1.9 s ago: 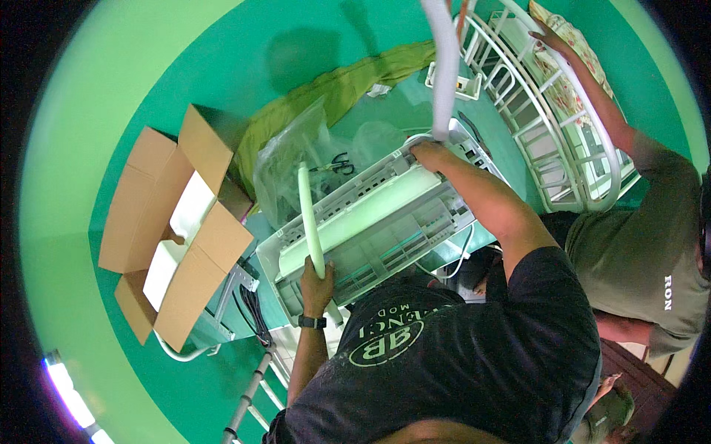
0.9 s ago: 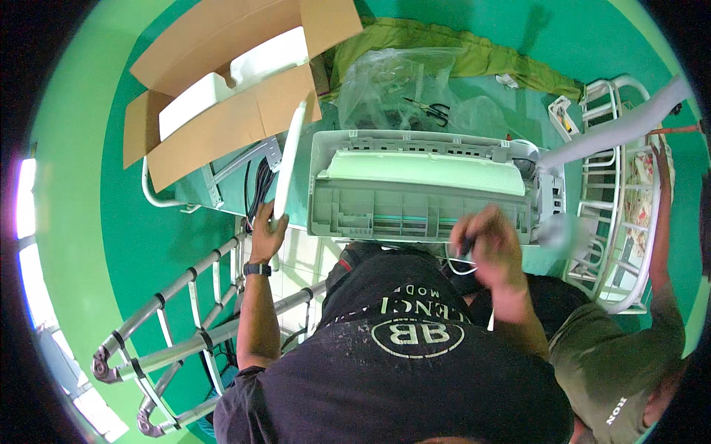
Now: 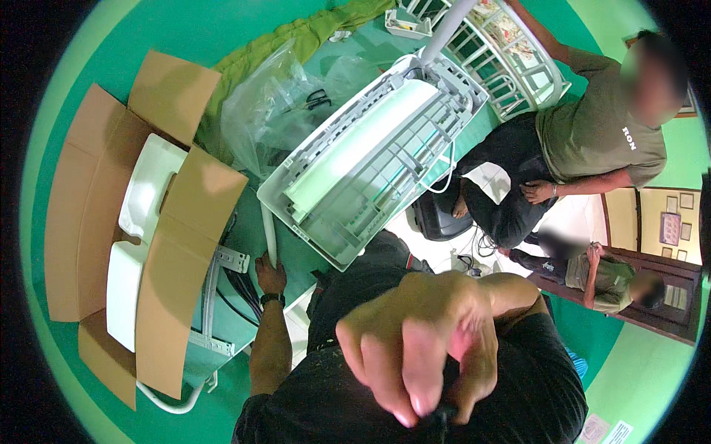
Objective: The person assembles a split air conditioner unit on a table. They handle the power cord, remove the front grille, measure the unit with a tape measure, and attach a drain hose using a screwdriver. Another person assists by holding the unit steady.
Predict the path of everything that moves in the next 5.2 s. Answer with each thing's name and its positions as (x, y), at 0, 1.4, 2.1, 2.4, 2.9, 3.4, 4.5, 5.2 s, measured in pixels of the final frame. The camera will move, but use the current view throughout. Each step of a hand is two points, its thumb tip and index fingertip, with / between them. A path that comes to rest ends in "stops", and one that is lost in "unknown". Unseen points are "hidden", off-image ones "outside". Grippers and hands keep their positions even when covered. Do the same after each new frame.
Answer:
white drain hose: (270, 235) (248, 234) (248, 234) (248, 234) (248, 234) (248, 234) (248, 234) (247, 253)
small black rubber drain plug: (442, 415) hidden (285, 199) (284, 201) (284, 199) (286, 204) hidden hidden
left hand: (279, 264)/(265, 252) (300, 239)/(293, 228) (286, 219)/(278, 211) (285, 219)/(279, 212) (285, 218)/(277, 210) (287, 218)/(278, 209) (302, 223)/(273, 201) (262, 263)/(253, 259)
right hand: (473, 424)/(423, 417) (289, 197)/(287, 194) (290, 196)/(286, 191) (288, 196)/(286, 192) (288, 196)/(285, 194) (293, 199)/(291, 199) (301, 208)/(302, 202) (337, 221)/(327, 210)

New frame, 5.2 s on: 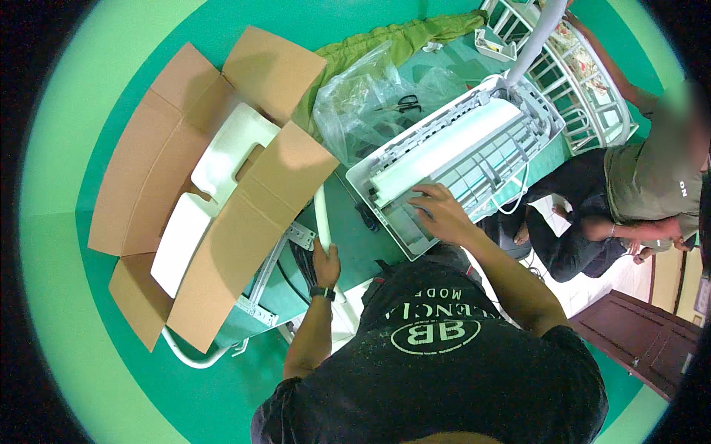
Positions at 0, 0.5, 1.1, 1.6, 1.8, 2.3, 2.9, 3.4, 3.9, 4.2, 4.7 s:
white drain hose: (323, 228) (423, 214) (483, 62) (500, 100) (488, 88) (455, 53) hidden hidden hidden hidden hidden
left hand: (334, 242)/(325, 237) (395, 247)/(390, 235) outside (510, 129)/(507, 100) (501, 113)/(501, 94) (481, 96)/(485, 90) (492, 89)/(495, 87) (493, 92)/(496, 86) (491, 94)/(489, 91) (477, 99)/(484, 96) (480, 95)/(486, 94)
right hand: (420, 212)/(412, 200) (441, 193)/(429, 182) (523, 188)/(508, 149) (517, 132)/(509, 117) (522, 120)/(516, 98) (534, 110)/(539, 101) stops

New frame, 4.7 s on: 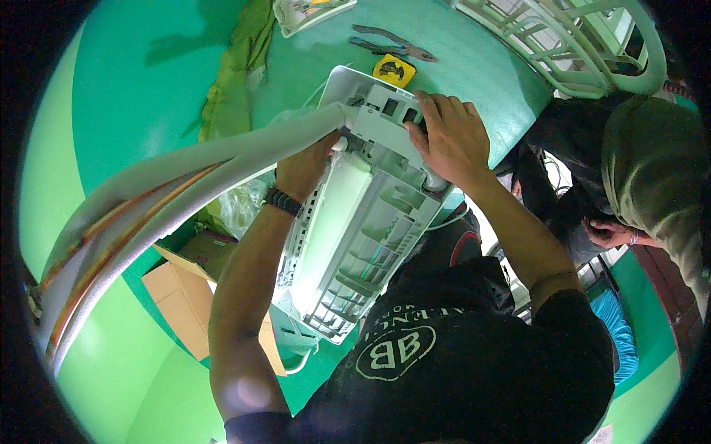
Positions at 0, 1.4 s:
left hand: (327, 147)/(338, 130) (337, 128)/(338, 120)

